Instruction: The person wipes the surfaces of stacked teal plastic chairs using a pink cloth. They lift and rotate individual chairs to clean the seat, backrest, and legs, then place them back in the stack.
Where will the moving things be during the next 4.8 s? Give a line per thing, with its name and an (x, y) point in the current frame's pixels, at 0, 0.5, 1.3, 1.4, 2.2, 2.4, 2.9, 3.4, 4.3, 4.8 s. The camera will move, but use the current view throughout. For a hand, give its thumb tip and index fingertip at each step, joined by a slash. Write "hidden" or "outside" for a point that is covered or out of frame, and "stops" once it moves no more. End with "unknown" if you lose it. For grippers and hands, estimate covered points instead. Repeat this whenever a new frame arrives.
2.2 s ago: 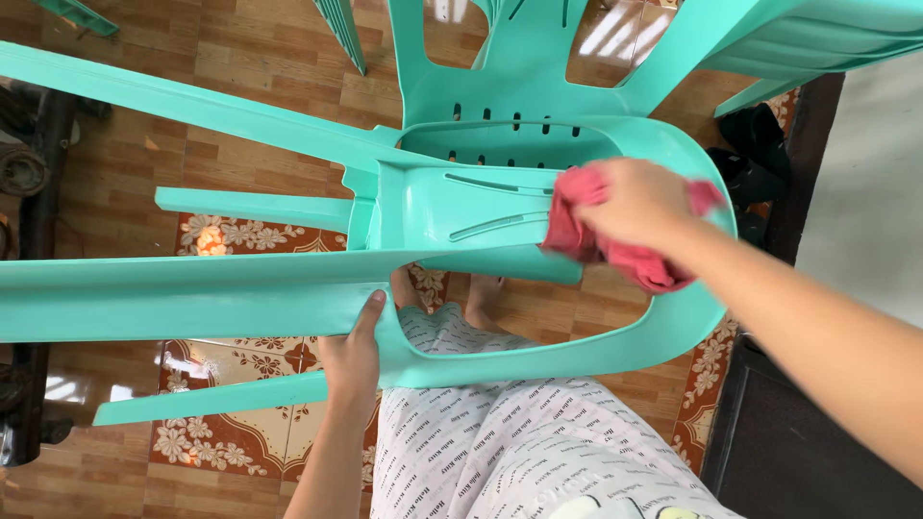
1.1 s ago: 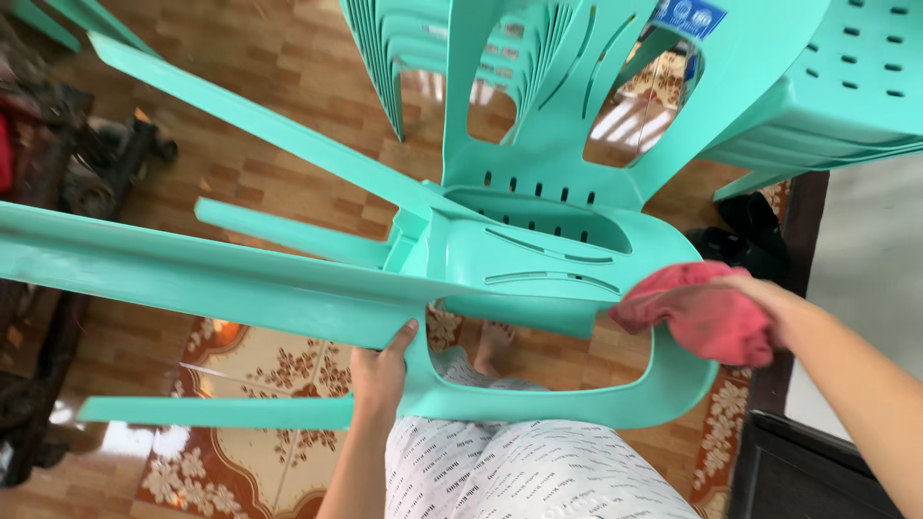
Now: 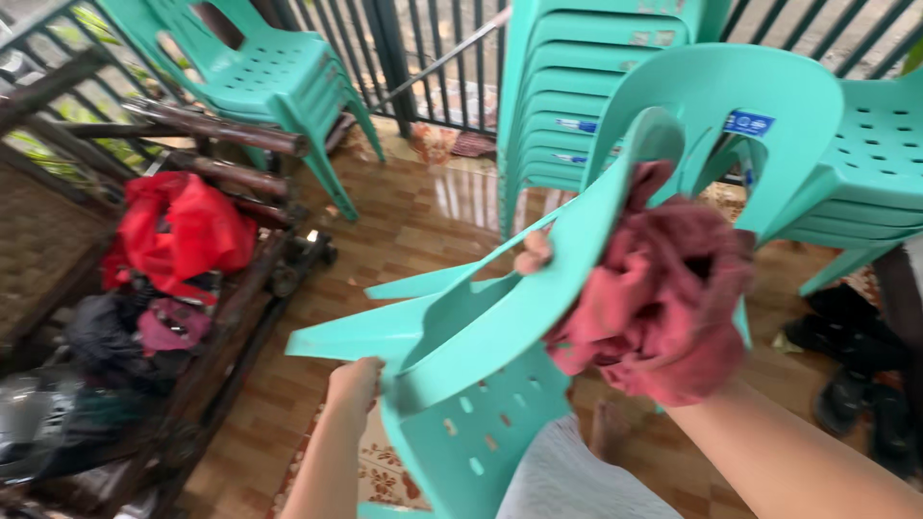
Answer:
pink cloth: (663, 300) (561, 350) (677, 391) (751, 381) (789, 418) (821, 447) outside outside (861, 195) (762, 232)
teal plastic chair with yellow and blue stickers: (483, 339) (509, 376) (588, 426) (591, 415) (550, 402) (557, 410) (652, 355) (830, 195) (690, 210) (658, 209)
left hand: (387, 350)/(385, 356) (446, 329)/(459, 372) (551, 387)/(561, 447) (531, 419)/(541, 474) outside outside/(514, 513) outside outside (643, 77)/(625, 75) (716, 193)/(674, 191)
right hand: (577, 282)/(568, 242) (529, 352)/(523, 323) (718, 360)/(684, 344) (783, 342)/(743, 339) (806, 334)/(811, 356) (835, 370)/(840, 351) outside outside (861, 150)/(877, 163) (758, 208)/(756, 205)

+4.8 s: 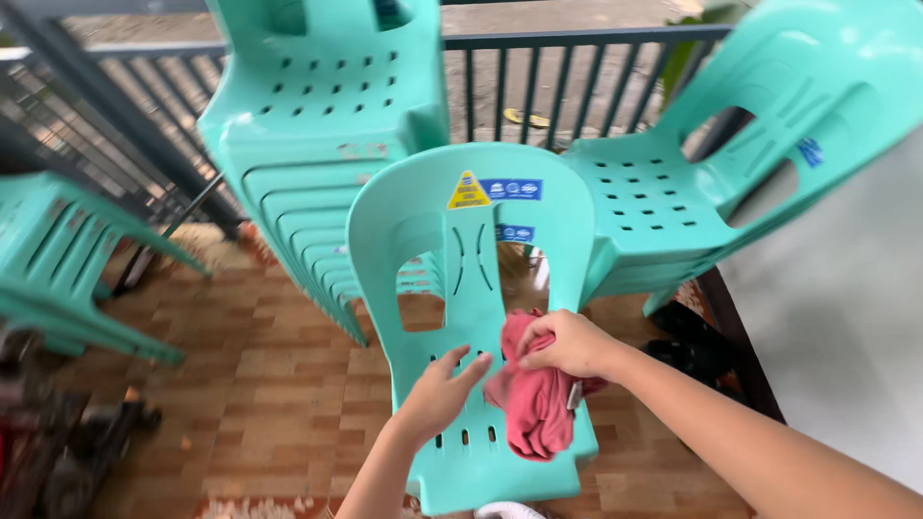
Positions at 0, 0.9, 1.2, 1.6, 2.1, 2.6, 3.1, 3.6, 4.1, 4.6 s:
pink cloth: (537, 392) outside outside outside outside (66, 204) (74, 184) (164, 283) (151, 309) (167, 299)
left hand: (479, 358)/(451, 342) outside outside outside outside outside (73, 336)/(79, 353) (78, 364)/(114, 361) (93, 354)/(125, 351) (94, 362)/(129, 357)
right hand: (525, 364)/(526, 355) outside outside outside outside (52, 193)/(56, 195) (102, 208)/(66, 180) (171, 289)/(144, 280) (157, 314)/(114, 320) (181, 299)/(136, 302)

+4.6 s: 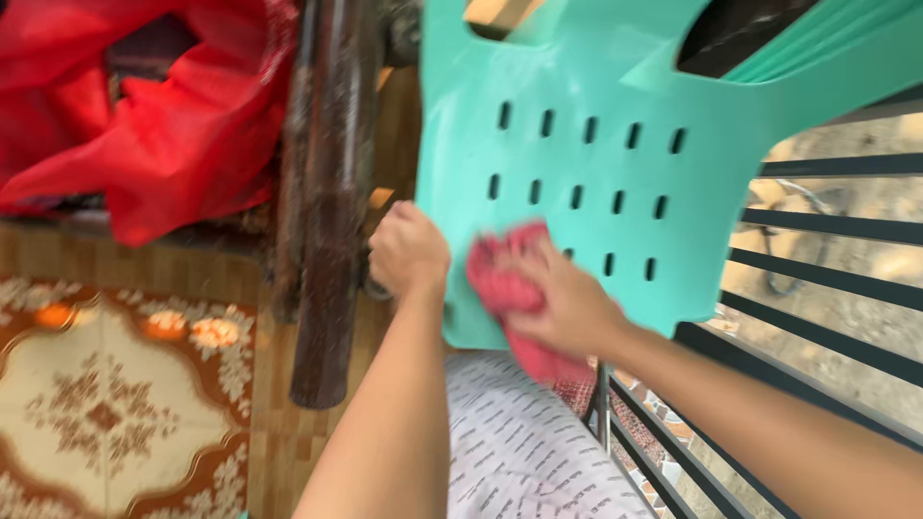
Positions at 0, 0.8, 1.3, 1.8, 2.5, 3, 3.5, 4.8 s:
pink cloth: (516, 288) (693, 144) (692, 191) (663, 204) (625, 259) (616, 228) (610, 223) (606, 204)
left hand: (398, 201)/(415, 226) (397, 192)/(417, 221) (398, 195)/(416, 224) (399, 194)/(421, 224) (396, 187)/(414, 216) (384, 187)/(408, 219) (381, 193)/(404, 223) (376, 183)/(403, 214)
right hand: (517, 309)/(505, 237) (679, 160)/(700, 97) (682, 173)/(704, 136) (647, 188)/(661, 160) (613, 242)/(631, 199) (604, 213)/(636, 165) (598, 213)/(631, 158) (589, 191)/(613, 132)

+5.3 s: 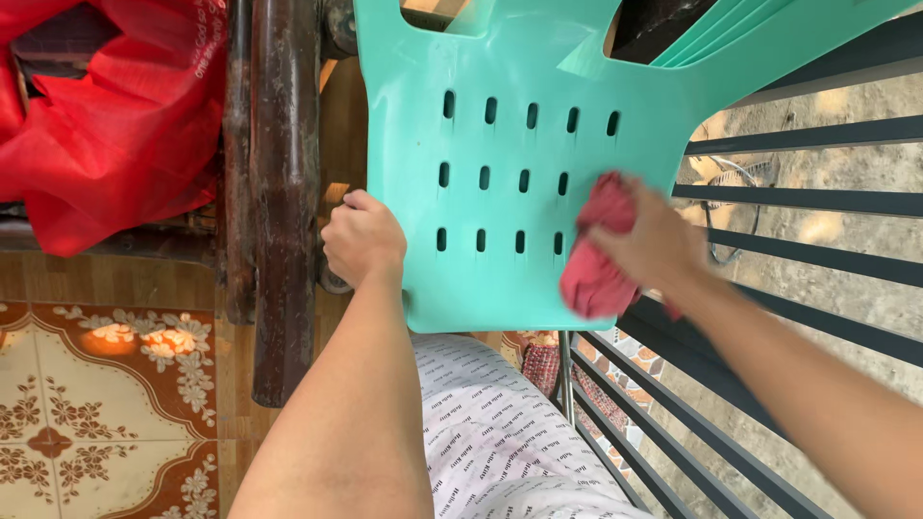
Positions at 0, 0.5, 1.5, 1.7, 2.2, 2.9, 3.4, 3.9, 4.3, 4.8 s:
pink cloth: (603, 252) (617, 215) (619, 187) (604, 222) (615, 203) (610, 212) (603, 230) (577, 277) (553, 121) (502, 104)
left hand: (344, 194)/(373, 225) (347, 188)/(372, 220) (346, 188)/(369, 219) (345, 191)/(369, 220) (351, 191)/(375, 221) (346, 190)/(373, 221) (346, 194)/(371, 225) (348, 191)/(373, 223) (353, 188)/(377, 218) (370, 184)/(385, 211)
right hand: (586, 236)/(617, 179) (613, 193)/(650, 150) (620, 165)/(654, 135) (608, 188)/(638, 155) (618, 177)/(645, 148) (608, 192)/(638, 150) (596, 209)/(632, 153) (561, 259)/(581, 210) (544, 124)/(571, 78) (482, 99)/(498, 42)

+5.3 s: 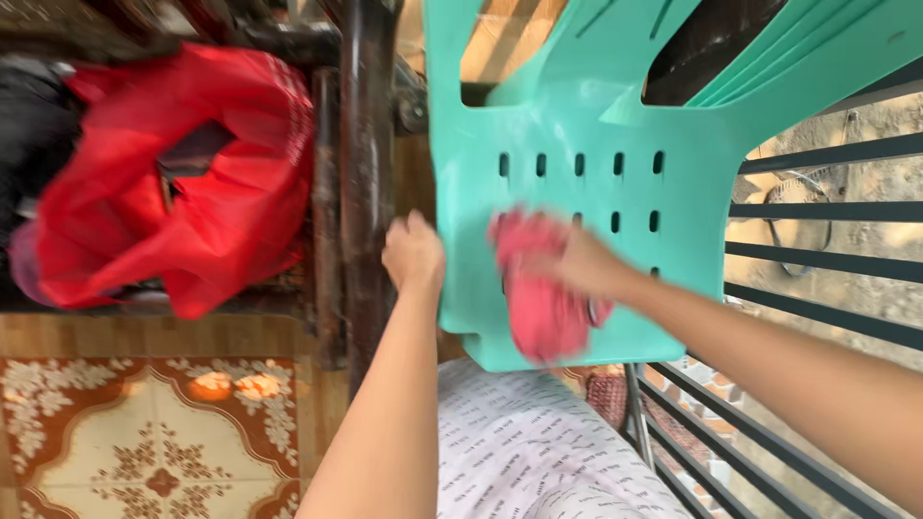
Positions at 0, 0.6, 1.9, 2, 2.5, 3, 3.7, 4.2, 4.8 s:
pink cloth: (542, 288) outside outside outside outside outside (735, 75) outside (678, 7)
left hand: (413, 206)/(413, 215) outside outside outside outside outside (618, 73)/outside outside outside
right hand: (522, 264)/(512, 233) outside outside outside outside outside (699, 80)/(698, 37) outside outside

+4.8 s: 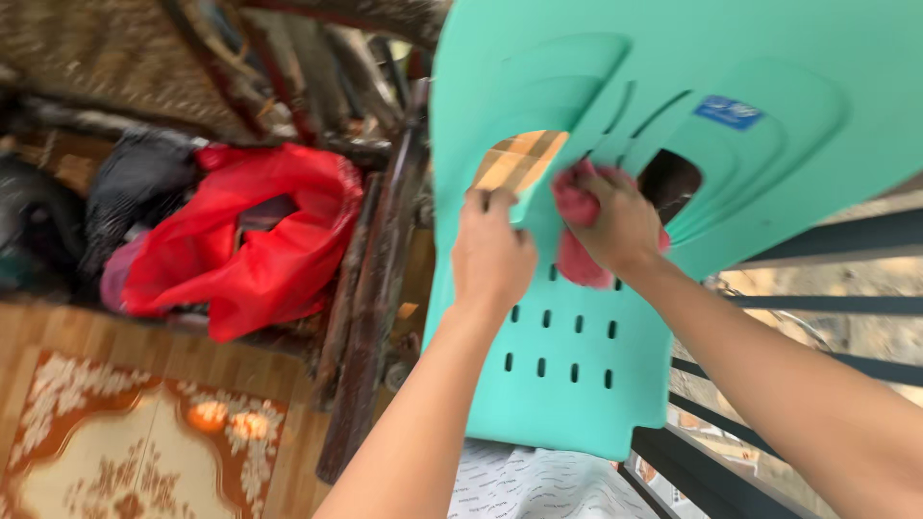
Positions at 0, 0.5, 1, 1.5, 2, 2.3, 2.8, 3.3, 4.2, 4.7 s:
pink cloth: (588, 228) (570, 211) (425, 426) (490, 382) (518, 412) (608, 348) (580, 336) (567, 364) outside outside
teal plastic chair with blue sticker: (555, 259) (555, 259) (555, 259) (555, 259) (555, 259) (555, 259) (482, 257) (480, 276) (774, 144) outside
left hand: (516, 234)/(513, 200) (494, 289)/(493, 258) (345, 350)/(318, 328) (352, 367)/(333, 341) (348, 347)/(334, 321) (353, 331)/(340, 315) (366, 283)/(374, 296) (363, 292)/(370, 319) (461, 166)/(519, 222) outside
right hand: (571, 208)/(583, 180) (533, 220)/(530, 188) (398, 436)/(396, 387) (471, 358)/(491, 330) (505, 410)/(520, 378) (600, 324)/(625, 309) (591, 298)/(584, 293) (579, 323)/(566, 322) outside unknown

